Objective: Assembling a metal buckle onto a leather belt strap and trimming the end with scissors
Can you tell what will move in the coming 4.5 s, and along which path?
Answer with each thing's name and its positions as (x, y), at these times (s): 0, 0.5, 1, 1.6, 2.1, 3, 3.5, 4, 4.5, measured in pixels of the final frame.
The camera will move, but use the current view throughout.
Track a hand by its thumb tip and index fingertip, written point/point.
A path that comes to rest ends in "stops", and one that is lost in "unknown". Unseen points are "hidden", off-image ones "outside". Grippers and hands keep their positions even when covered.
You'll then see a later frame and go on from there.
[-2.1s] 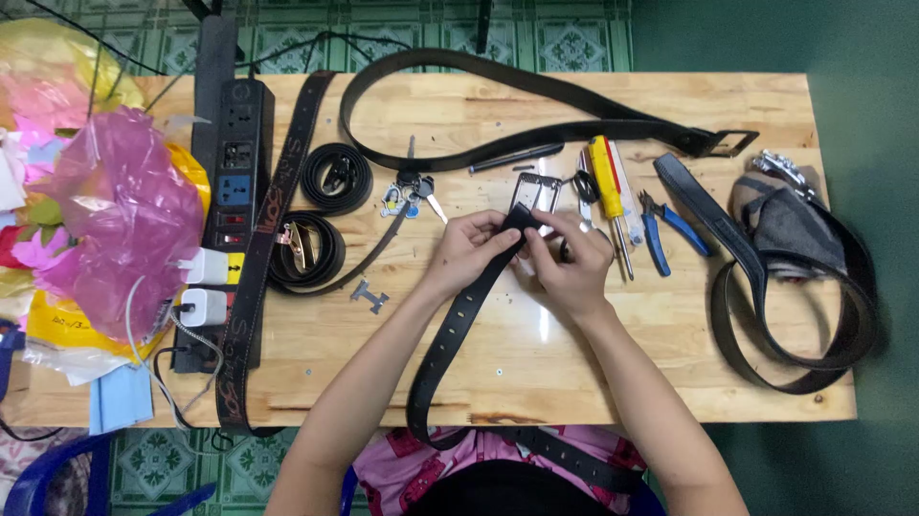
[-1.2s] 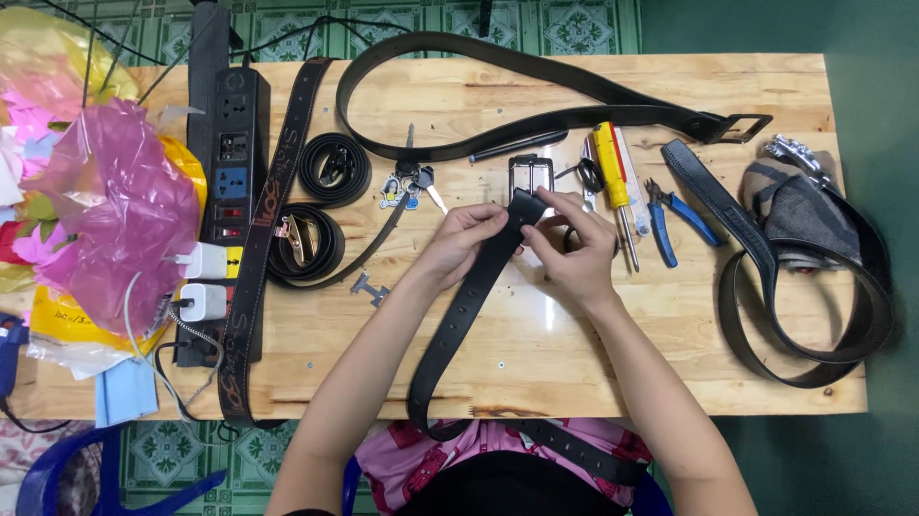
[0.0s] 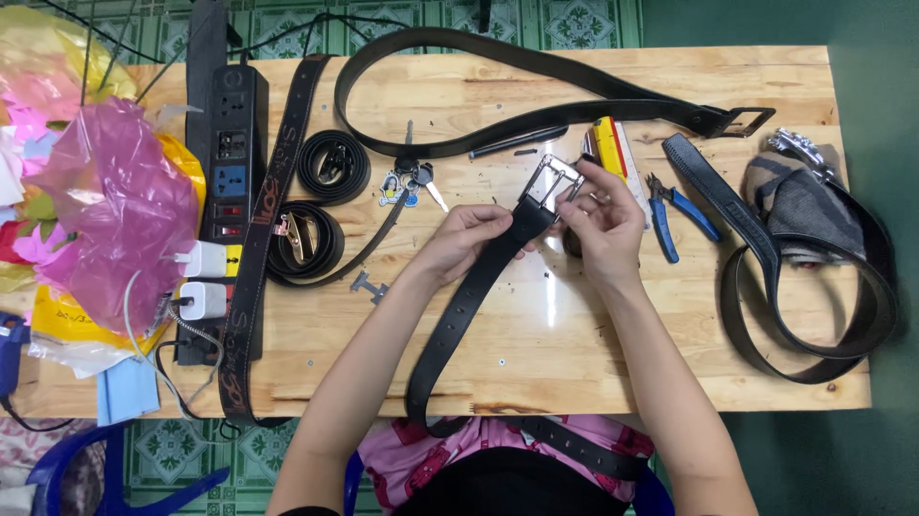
black perforated belt strap: (442, 335) (442, 336) (444, 335) (445, 336) (443, 335) (448, 330) (443, 331) (426, 351) (417, 353)
silver metal buckle: (553, 183) (554, 177) (549, 173) (547, 173) (543, 174) (490, 149) (541, 185) (561, 243) (538, 200)
small black leather tab: (533, 216) (534, 213) (531, 208) (530, 208) (527, 207) (480, 179) (526, 215) (533, 262) (518, 231)
left hand: (515, 223)/(525, 227) (517, 219)/(526, 225) (512, 215)/(524, 219) (513, 215)/(523, 220) (525, 226)/(523, 220) (483, 193)/(485, 194) (521, 230)/(519, 223) (524, 269)/(523, 258) (514, 245)/(505, 247)
right hand: (561, 205)/(585, 163) (563, 199)/(583, 169) (530, 221)/(570, 159) (528, 222)/(571, 157) (523, 223)/(566, 159) (664, 172)/(669, 159) (650, 195)/(641, 199) (637, 177)/(622, 180) (621, 184)/(602, 181)

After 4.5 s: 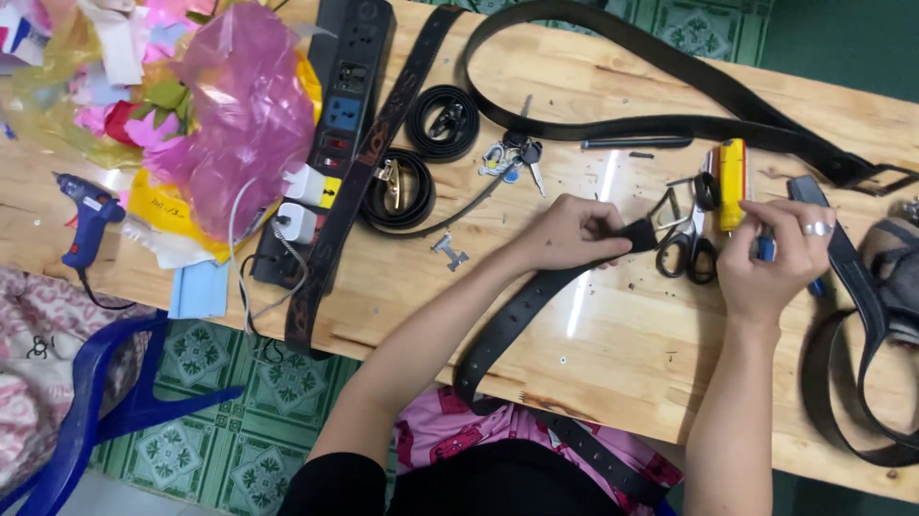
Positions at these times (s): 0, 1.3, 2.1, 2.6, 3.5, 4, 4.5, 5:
black perforated belt strap: (498, 330) (542, 305) (542, 303) (542, 303) (530, 322) (523, 331) (536, 322) (526, 325)
silver metal buckle: (671, 209) (618, 135) (618, 139) (607, 133) (662, 239) (660, 212) (686, 207) (658, 215)
small black leather tab: (638, 235) (602, 164) (603, 165) (592, 165) (651, 220) (640, 237) (670, 215) (657, 220)
left hand: (629, 248)/(619, 248) (602, 176)/(593, 182) (603, 177)/(599, 181) (573, 164)/(586, 177) (642, 238)/(632, 232) (629, 250)/(637, 213) (641, 227)/(634, 207) (639, 231)/(642, 218)
right hand: (764, 214)/(745, 206) (727, 220)/(765, 200) (732, 220)/(753, 202) (748, 209)/(754, 205) (648, 243)/(682, 195) (643, 235)/(659, 220) (681, 228)/(691, 206) (656, 231)/(670, 212)

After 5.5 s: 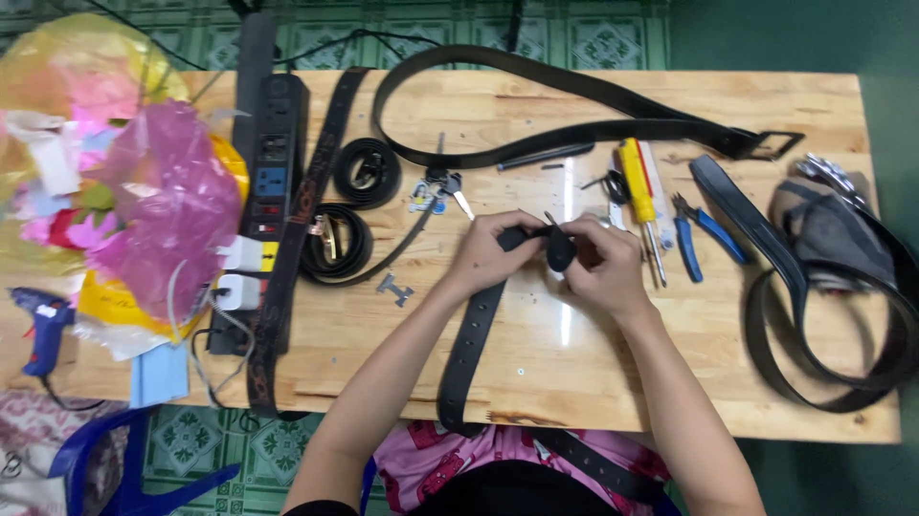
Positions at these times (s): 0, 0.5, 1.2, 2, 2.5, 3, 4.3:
black perforated belt strap: (468, 344) (465, 342) (498, 351) (502, 335) (497, 336) (495, 336) (510, 326)
silver metal buckle: (554, 229) (548, 230) (688, 185) (584, 211) (578, 200) (570, 198) (598, 188)
small black leather tab: (560, 249) (564, 255) (672, 204) (569, 237) (567, 223) stops
left hand: (541, 242)/(550, 227) (537, 243)/(546, 231) (599, 264)/(604, 259) (568, 244)/(560, 208) (567, 240)/(566, 205) (562, 248)/(554, 188) (522, 229)/(540, 197)
right hand: (552, 244)/(555, 232) (554, 239)/(555, 234) (680, 186)/(682, 189) (587, 226)/(577, 220) (589, 222)/(591, 211) (577, 229)/(570, 221) (597, 212)/(612, 202)

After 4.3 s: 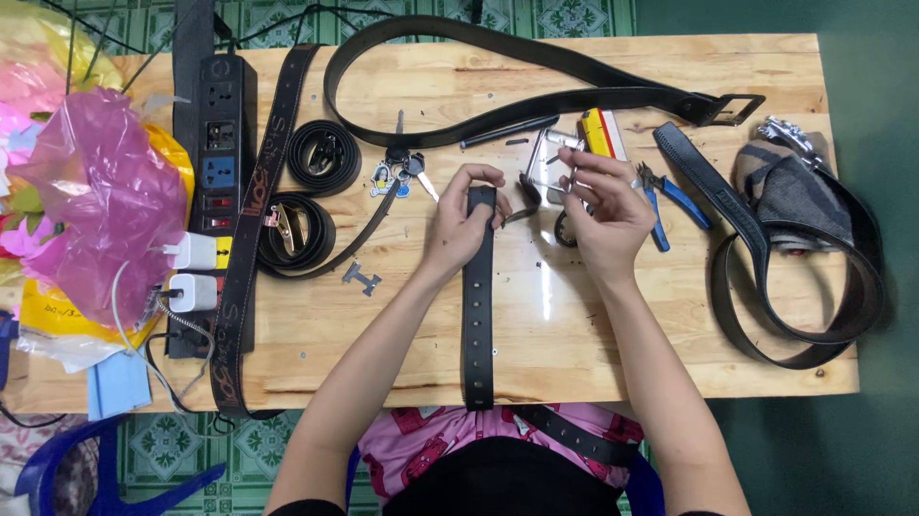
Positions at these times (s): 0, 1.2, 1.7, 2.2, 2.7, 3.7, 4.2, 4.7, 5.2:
black perforated belt strap: (478, 308) (473, 309) (474, 311) (464, 316) (461, 316) (464, 311) (475, 311) (475, 316) (480, 318)
silver metal buckle: (554, 161) (533, 172) (519, 174) stops
small black leather tab: (526, 199) (506, 193) (517, 198) (559, 185) (567, 181) (555, 180) (544, 187) (561, 160) (555, 158)
left hand: (486, 208)/(501, 173) (501, 187)/(501, 169) (499, 202)/(510, 172) (453, 193)/(475, 157) (455, 198)/(482, 160) (488, 194)/(431, 145) (507, 199)/(493, 170) (489, 187)/(491, 178) (507, 195)/(509, 183)
right hand: (558, 186)/(571, 174) (541, 194)/(530, 197) (532, 199)/(523, 176) (578, 182)/(583, 159) (585, 177)/(604, 149) (574, 178)/(584, 161) (561, 181)/(567, 165) (555, 181)/(564, 187) (531, 200)/(530, 180)

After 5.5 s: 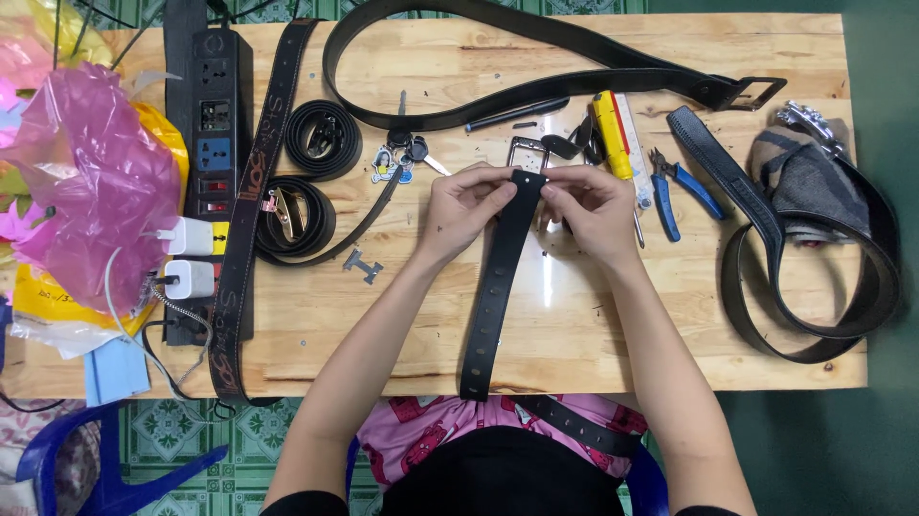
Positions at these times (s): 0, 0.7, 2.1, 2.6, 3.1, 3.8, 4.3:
left hand: (517, 186)/(518, 166) (519, 192)/(517, 169) (517, 196)/(518, 181) (518, 190)/(521, 182) (526, 199)/(527, 179) (524, 204)/(523, 180) (460, 172)/(456, 163)
right hand: (544, 187)/(544, 170) (546, 187)/(549, 175) (542, 193)/(544, 186) (542, 194)/(543, 188) (542, 193)/(545, 163) (544, 186)/(556, 149) (628, 153)/(633, 145)

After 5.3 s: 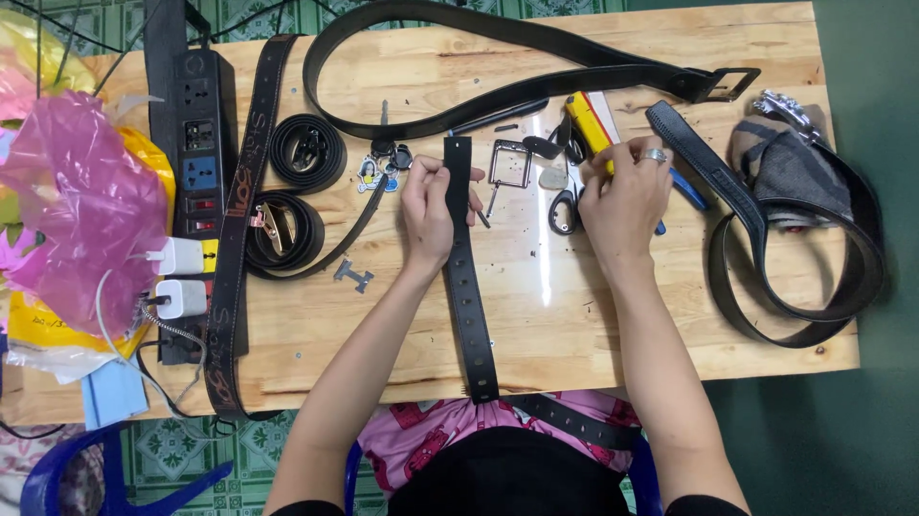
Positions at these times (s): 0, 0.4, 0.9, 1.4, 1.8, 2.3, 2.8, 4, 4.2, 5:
left hand: (441, 166)/(453, 172) (442, 167)/(454, 174) (443, 167)/(455, 175) (445, 169)/(456, 174) (445, 167)/(456, 173) (448, 167)/(459, 172) (448, 168)/(459, 173) (448, 167)/(459, 172) (450, 167)/(462, 172) (488, 186)/(489, 170)
right hand: (599, 180)/(603, 171) (560, 195)/(585, 182) (573, 180)/(586, 172) (556, 202)/(576, 188) (579, 211)/(572, 209) (567, 229)/(563, 211) (565, 226)/(558, 216) (558, 223)/(552, 216) (559, 222)/(554, 217) (552, 218)/(552, 216)

